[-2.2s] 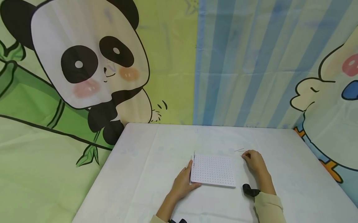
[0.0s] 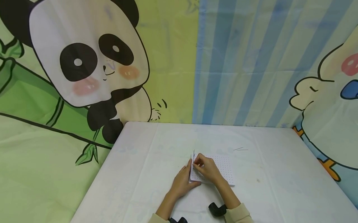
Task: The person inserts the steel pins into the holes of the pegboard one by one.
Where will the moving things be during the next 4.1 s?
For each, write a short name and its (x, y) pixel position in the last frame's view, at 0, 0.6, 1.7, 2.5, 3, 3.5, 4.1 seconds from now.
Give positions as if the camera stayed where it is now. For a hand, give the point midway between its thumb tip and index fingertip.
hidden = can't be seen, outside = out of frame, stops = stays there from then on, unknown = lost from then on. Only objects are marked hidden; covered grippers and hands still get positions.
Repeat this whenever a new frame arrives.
thin steel pin: (243, 150) (243, 150) (243, 150) (241, 150) (241, 150) (220, 154) (194, 166)
right hand: (193, 165) (193, 166) (237, 147) (240, 151) (242, 149) (222, 150) (195, 167)

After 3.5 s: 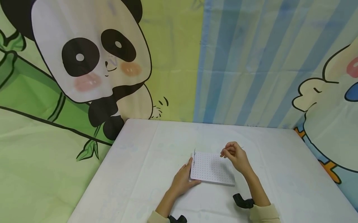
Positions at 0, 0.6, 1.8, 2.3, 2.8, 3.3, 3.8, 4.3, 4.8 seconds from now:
thin steel pin: (222, 154) (195, 166) stops
thin steel pin: (240, 148) (240, 148) (240, 148) (240, 148) (240, 148) (237, 150) (237, 154) (221, 159) (197, 167)
right hand: (224, 150) (195, 166) (192, 168) (214, 157) (237, 145) (238, 150) (238, 155) (221, 155) (198, 167)

